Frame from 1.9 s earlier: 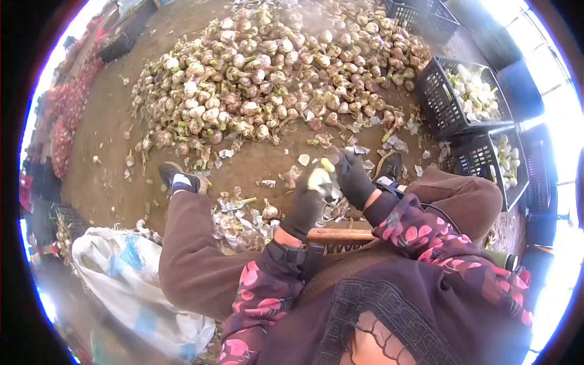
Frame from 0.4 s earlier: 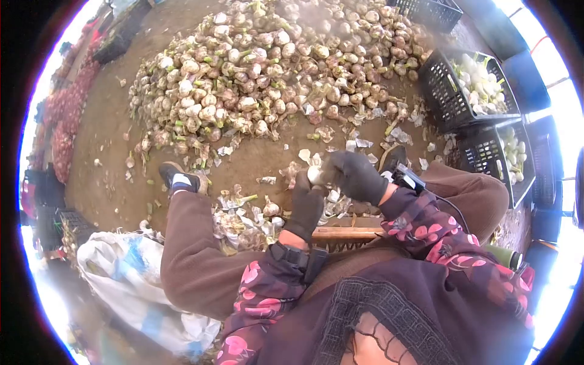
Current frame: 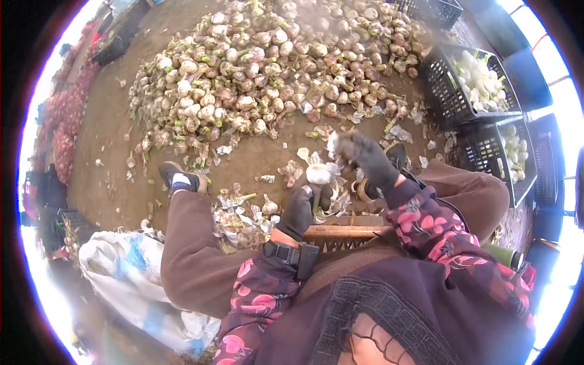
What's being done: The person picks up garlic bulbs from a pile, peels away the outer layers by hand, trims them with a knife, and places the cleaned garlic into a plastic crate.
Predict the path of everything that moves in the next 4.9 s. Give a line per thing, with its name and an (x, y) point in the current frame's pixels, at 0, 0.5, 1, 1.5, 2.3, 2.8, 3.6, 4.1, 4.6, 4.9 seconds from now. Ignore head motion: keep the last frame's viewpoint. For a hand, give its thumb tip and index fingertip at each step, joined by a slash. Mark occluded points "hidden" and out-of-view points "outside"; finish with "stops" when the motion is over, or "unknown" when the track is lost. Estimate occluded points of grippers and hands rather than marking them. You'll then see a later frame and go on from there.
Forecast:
garlic bulb: (318, 173) (325, 177) (329, 180) hidden hidden hidden hidden hidden hidden hidden
garlic bulb: (269, 208) (269, 208) (269, 208) (286, 196) (323, 169) (319, 170) (325, 170) (335, 171) (332, 184) (334, 165)
left hand: (314, 189)/(329, 178) (322, 192)/(336, 193) (323, 192)/(338, 190) (276, 208)/(269, 202) (327, 176)/(319, 153) (312, 169)/(314, 171) (315, 182)/(314, 152) (310, 187)/(315, 180) (311, 180)/(309, 175) (306, 180)/(299, 158)
right hand: (344, 146)/(340, 140) (334, 180)/(341, 178) (349, 153)/(344, 148) (462, 98)/(453, 97) (334, 173)/(326, 154) (324, 187)/(323, 159) (332, 162)/(329, 174) (338, 156)/(329, 160) (336, 168)/(322, 171) (333, 162)/(330, 154)

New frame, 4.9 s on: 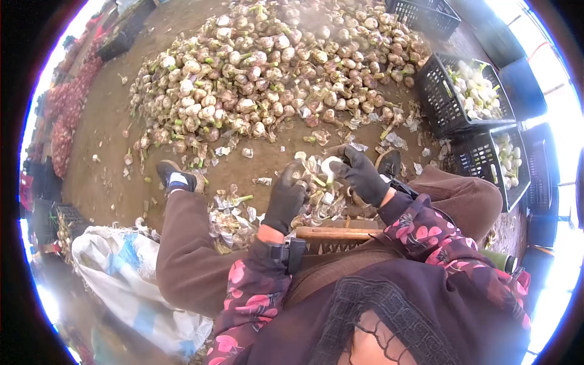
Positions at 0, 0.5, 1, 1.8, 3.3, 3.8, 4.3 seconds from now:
garlic bulb: (332, 167) (319, 170) (320, 167) (329, 175) (391, 144) hidden hidden
garlic bulb: (397, 118) (397, 118) (397, 118) (397, 118) (397, 118) (396, 117) (350, 143)
left hand: (304, 181)/(298, 160) (320, 187)/(312, 162) (330, 182)/(313, 162) (324, 193)/(331, 166) (357, 176)/(364, 175) (332, 179)/(339, 172) (347, 165)/(345, 155)
right hand: (332, 163)/(328, 156) (328, 175)/(337, 174) (335, 167)/(343, 167) (349, 152)/(347, 156) (386, 150)/(381, 140) (396, 121)/(395, 113) (353, 156)/(346, 125)

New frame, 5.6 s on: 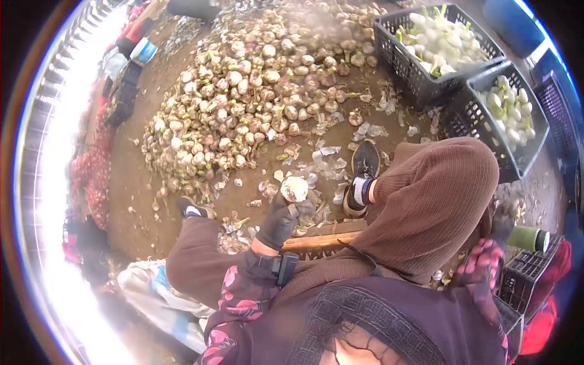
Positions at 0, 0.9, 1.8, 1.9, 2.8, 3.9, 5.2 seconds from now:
garlic bulb: (294, 189) (244, 205) (252, 208) (247, 209) (247, 209) (280, 204) (252, 194)
broad-bladed knife: hidden (259, 181) (278, 199) (277, 199) (272, 161) (517, 198) hidden
left hand: (305, 205)/(307, 184) (272, 210)/(273, 202) (273, 212)/(280, 198) (270, 216)/(275, 201) (264, 213)/(267, 196) (265, 192)/(276, 190) (261, 190)/(267, 189)
right hand: (502, 206)/(503, 204) (293, 199)/(282, 182) (302, 199)/(301, 183) (302, 197)/(298, 181) (268, 202)/(266, 193) (506, 200)/(508, 203) (274, 200)/(266, 181)

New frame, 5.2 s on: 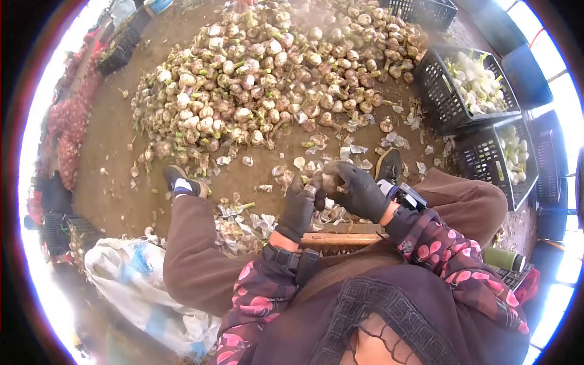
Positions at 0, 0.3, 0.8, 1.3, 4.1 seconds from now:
garlic bulb: (327, 181) (321, 170) (311, 176) (326, 180) hidden
left hand: (318, 177)/(322, 177) (308, 182)/(313, 170) (297, 184)/(295, 163) (303, 193)/(312, 194) (317, 187)/(321, 175)
right hand: (331, 191)/(328, 169) (326, 181)/(325, 159) (315, 183)/(314, 173) (317, 194)/(321, 173) (364, 102)/(372, 90)

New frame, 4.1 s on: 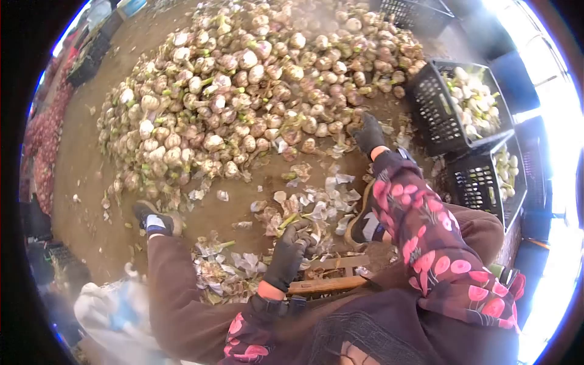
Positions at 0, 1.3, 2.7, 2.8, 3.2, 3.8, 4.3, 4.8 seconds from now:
garlic bulb: (355, 127) (293, 249) (304, 249) (305, 249) (313, 260) (299, 242) (294, 250) (302, 250)
left hand: (305, 241)/(308, 223) (288, 249)/(286, 232) (286, 264)/(291, 228) (283, 264)/(291, 230) (282, 250)/(289, 246) (298, 255)/(290, 227) (300, 263)/(286, 236) (298, 268)/(298, 235)
right hand: (353, 126)/(362, 111) (297, 261)/(296, 229) (305, 253)/(290, 219) (304, 252)/(288, 219) (307, 270)/(294, 248) (305, 239)/(306, 232) (306, 236)/(317, 231) (314, 221)/(319, 218)

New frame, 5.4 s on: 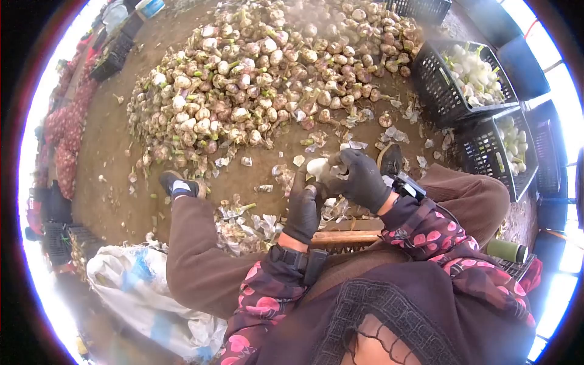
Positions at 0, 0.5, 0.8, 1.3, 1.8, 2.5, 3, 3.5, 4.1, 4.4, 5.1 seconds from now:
garlic bulb: (385, 120) (385, 120) (385, 120) (385, 120) (347, 139) (312, 177) (318, 181) (314, 179) (317, 176) (321, 166) (312, 181)
left hand: (316, 186)/(318, 163) (319, 188)/(320, 168) (316, 194)/(329, 176) (327, 178)/(331, 168) (325, 170)/(319, 157) (304, 176)/(307, 173) (310, 184)/(311, 185) (306, 184)/(302, 160) (299, 192)/(305, 184) (305, 189)/(298, 171) (319, 199)/(307, 170)
right hand: (330, 177)/(334, 165) (332, 175)/(337, 166) (348, 151)/(347, 141) (449, 90)/(444, 86) (355, 132)/(352, 129) (312, 190)/(313, 165) (320, 188)/(313, 169) (318, 172)/(320, 163) (328, 165)/(313, 166) (331, 166)/(321, 153) (319, 190)/(327, 186)

